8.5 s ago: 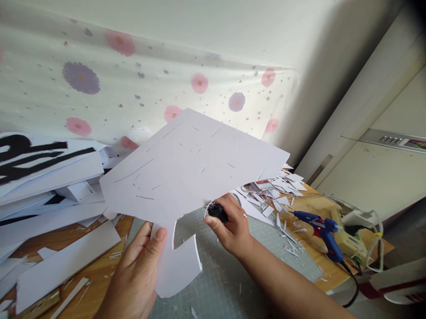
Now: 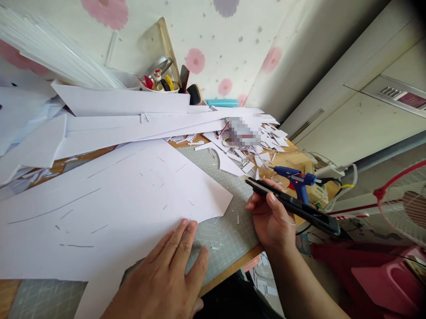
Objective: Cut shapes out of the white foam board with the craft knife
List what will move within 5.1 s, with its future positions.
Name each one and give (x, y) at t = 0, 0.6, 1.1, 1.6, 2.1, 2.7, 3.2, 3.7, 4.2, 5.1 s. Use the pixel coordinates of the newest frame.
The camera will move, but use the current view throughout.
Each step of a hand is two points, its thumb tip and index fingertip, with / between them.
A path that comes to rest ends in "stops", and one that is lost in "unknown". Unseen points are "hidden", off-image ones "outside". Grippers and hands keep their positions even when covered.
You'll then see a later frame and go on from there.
black craft knife: (290, 204) (298, 205) (293, 202) (292, 201) (250, 230) (230, 231) (228, 240) (228, 245) (234, 255) (237, 286)
left hand: (189, 291)/(203, 251) (194, 280)/(202, 250) (199, 283)/(203, 252) unknown
right hand: (267, 194)/(266, 183) (270, 190)/(276, 185) (263, 189)/(269, 182) (272, 188)/(268, 184) (210, 220)/(212, 203) (198, 223)/(196, 208) (197, 227)/(193, 213) (198, 229)/(193, 218) (203, 236)/(197, 224) (213, 256)/(202, 241)

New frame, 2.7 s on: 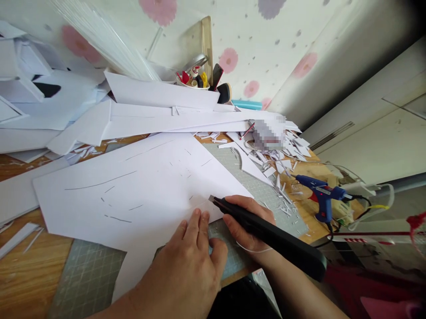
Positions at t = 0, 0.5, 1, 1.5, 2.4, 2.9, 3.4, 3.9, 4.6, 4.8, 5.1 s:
black craft knife: (261, 229) (256, 237) (258, 242) (263, 252) (268, 283) (301, 268) (291, 205) (233, 195) (227, 192) stops
left hand: (218, 264)/(215, 240) (216, 265)/(212, 244) (217, 270)/(215, 238) (217, 269)/(216, 235) (214, 273)/(213, 237) (215, 275)/(210, 243) (221, 274)/(215, 256) (219, 285)/(205, 265) (216, 276)/(202, 269) (218, 273)/(206, 262) (218, 272)/(206, 262)
right hand: (226, 216)/(226, 202) (223, 220)/(222, 206) (226, 222)/(223, 210) (229, 230)/(227, 216) (238, 250)/(234, 233) (254, 244)/(257, 227) (264, 211)/(260, 191) (201, 209)/(196, 192) (188, 197)/(197, 204) (186, 198)/(196, 205) (185, 200)/(194, 207)

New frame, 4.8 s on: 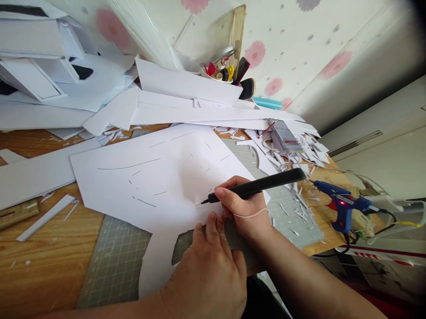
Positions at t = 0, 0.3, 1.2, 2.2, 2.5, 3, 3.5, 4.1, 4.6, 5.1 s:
black craft knife: (254, 187) (253, 187) (257, 183) (261, 176) (262, 175) (264, 170) (263, 167) (269, 169) (232, 161) (229, 163)
left hand: (235, 265)/(221, 253) (235, 264)/(221, 253) (231, 269)/(219, 252) (224, 269)/(219, 248) (219, 265)/(218, 248) (220, 266)/(219, 249) (215, 266)/(217, 247) (226, 265)/(219, 245) (229, 266)/(221, 246) (228, 268)/(218, 252)
right hand: (213, 188)/(219, 196) (211, 190)/(217, 198) (219, 186)/(226, 194) (230, 181)/(237, 186) (232, 179)/(240, 183) (235, 177)/(242, 180) (238, 174)/(243, 177) (244, 174)/(248, 176) (208, 178)/(215, 176) (203, 180)/(212, 179)

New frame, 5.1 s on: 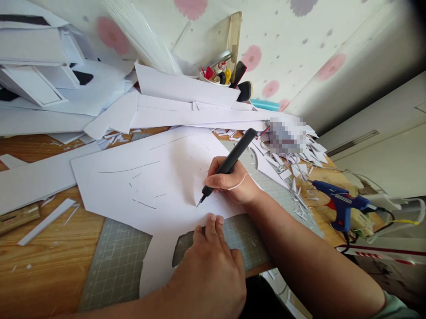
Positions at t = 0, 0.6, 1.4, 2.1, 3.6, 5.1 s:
black craft knife: (228, 165) (228, 163) (238, 157) (243, 154) (249, 153) (253, 150)
left hand: (229, 269)/(218, 254) (227, 265)/(219, 252) (218, 266)/(215, 253) (210, 266)/(213, 251) (218, 251)/(219, 228) (219, 274)/(219, 225)
right hand: (202, 181)/(211, 180) (202, 180)/(213, 179) (213, 171)/(222, 171) (221, 164)/(228, 166) (224, 163)/(234, 166) (230, 159)/(239, 161)

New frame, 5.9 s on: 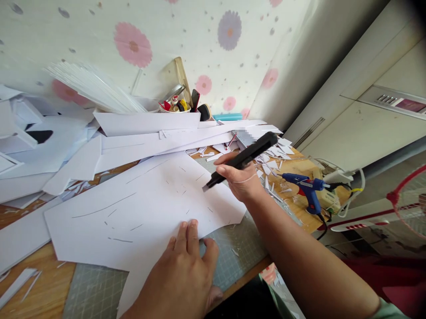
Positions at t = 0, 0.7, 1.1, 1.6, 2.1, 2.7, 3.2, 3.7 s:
black craft knife: (240, 160) (263, 192) (245, 198) (242, 203) (241, 213) (250, 220) (260, 229) (275, 240)
left hand: (213, 285)/(206, 242) (220, 279)/(209, 245) (215, 278)/(213, 239) (221, 284)/(215, 239) (227, 289)/(216, 238) (228, 296)/(215, 239) stops
right hand: (213, 173)/(217, 169) (233, 185)/(237, 181) (216, 199)/(221, 191) (213, 201)/(217, 196) (213, 210)/(215, 204) (222, 216)/(224, 210) (231, 222)/(232, 217) (244, 233)/(245, 225)

